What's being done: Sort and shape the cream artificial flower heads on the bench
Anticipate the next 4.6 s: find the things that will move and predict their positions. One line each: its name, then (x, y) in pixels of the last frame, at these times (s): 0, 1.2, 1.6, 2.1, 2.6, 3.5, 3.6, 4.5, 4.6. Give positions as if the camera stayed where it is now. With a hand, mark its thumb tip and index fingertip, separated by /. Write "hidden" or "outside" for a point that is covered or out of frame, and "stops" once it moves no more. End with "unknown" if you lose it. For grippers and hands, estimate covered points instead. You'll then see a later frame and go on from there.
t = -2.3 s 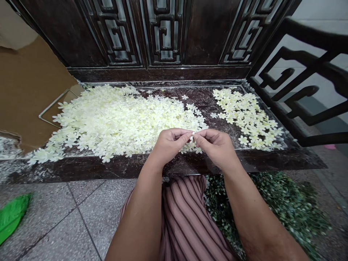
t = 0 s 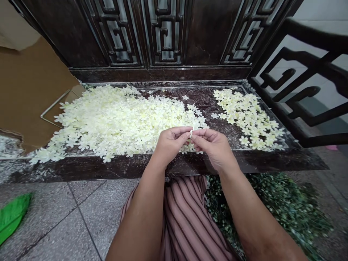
left hand: (192, 133)/(194, 129) (192, 133)/(191, 132) (191, 133)/(191, 131) (192, 134)/(191, 133) (193, 134)/(191, 134) (198, 134)/(191, 131) (196, 133)/(190, 131) (193, 135)/(191, 133) (189, 132)/(188, 133)
right hand: (189, 137)/(191, 136) (187, 138)/(189, 139) (188, 137)/(191, 139) (187, 137)/(191, 140) (185, 139)/(190, 140) (193, 133)/(194, 134) (193, 133)/(193, 134) (189, 133)/(193, 137) (193, 131)/(197, 135)

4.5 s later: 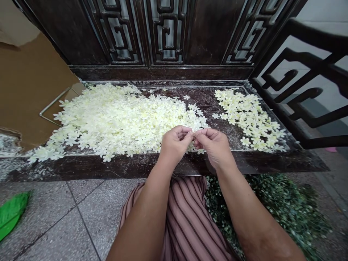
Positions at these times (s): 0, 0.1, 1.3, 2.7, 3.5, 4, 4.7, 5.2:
left hand: (194, 135)/(193, 133) (191, 132)/(190, 133) (194, 136)/(194, 137) (187, 133)/(186, 135) (196, 134)/(196, 132) (197, 134)/(198, 135) (197, 134)/(200, 135) (196, 134)/(197, 133)
right hand: (191, 133)/(195, 138) (195, 131)/(199, 136) (197, 130)/(201, 134) (201, 132)/(202, 136) (198, 134)/(196, 139) stops

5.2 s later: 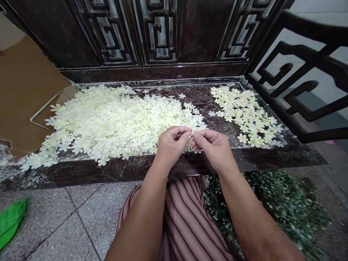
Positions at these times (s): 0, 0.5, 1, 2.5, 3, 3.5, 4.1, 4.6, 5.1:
left hand: (191, 134)/(192, 132) (191, 134)/(191, 134) (187, 136)/(187, 137) (187, 140)/(189, 141) (185, 140)/(188, 143) (183, 129)/(181, 129) (194, 133)/(193, 133) (190, 139)/(194, 136) (192, 138)/(196, 137)
right hand: (192, 134)/(192, 140) (193, 135)/(192, 141) (189, 138)/(189, 143) (189, 141)/(187, 144) (191, 140)/(190, 144) (198, 133)/(199, 140) (194, 133)/(197, 141) (192, 138)/(193, 140) (193, 137)/(195, 141)

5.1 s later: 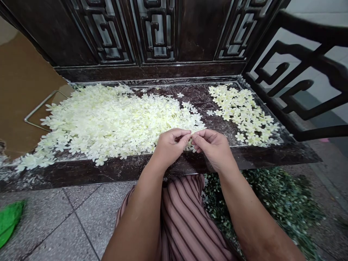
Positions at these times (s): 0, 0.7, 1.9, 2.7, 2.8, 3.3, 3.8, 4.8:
cream artificial flower head: hidden hidden (192, 135) (208, 118) (206, 121) stops
left hand: (190, 137)/(194, 136) (189, 135)/(192, 135) (191, 137)/(193, 137) (183, 137)/(184, 137) (185, 137)/(185, 137) (188, 137)/(189, 139) stops
right hand: (191, 135)/(193, 140) (190, 137)/(190, 139) (192, 139)/(193, 142) (208, 126)/(210, 129) (205, 126)/(206, 129) (189, 137)/(191, 138) stops

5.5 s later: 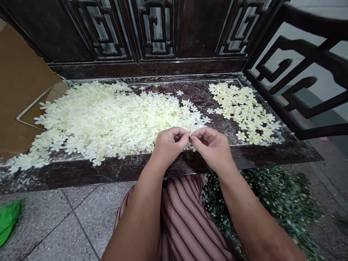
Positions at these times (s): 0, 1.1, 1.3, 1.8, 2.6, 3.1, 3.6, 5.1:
right hand: (191, 139)/(192, 140) (192, 139)/(193, 141) (193, 141)/(195, 142) (197, 140)/(198, 139) (193, 140)/(195, 140) (191, 140)/(194, 141) (208, 126)/(210, 128) (192, 133)/(191, 137)

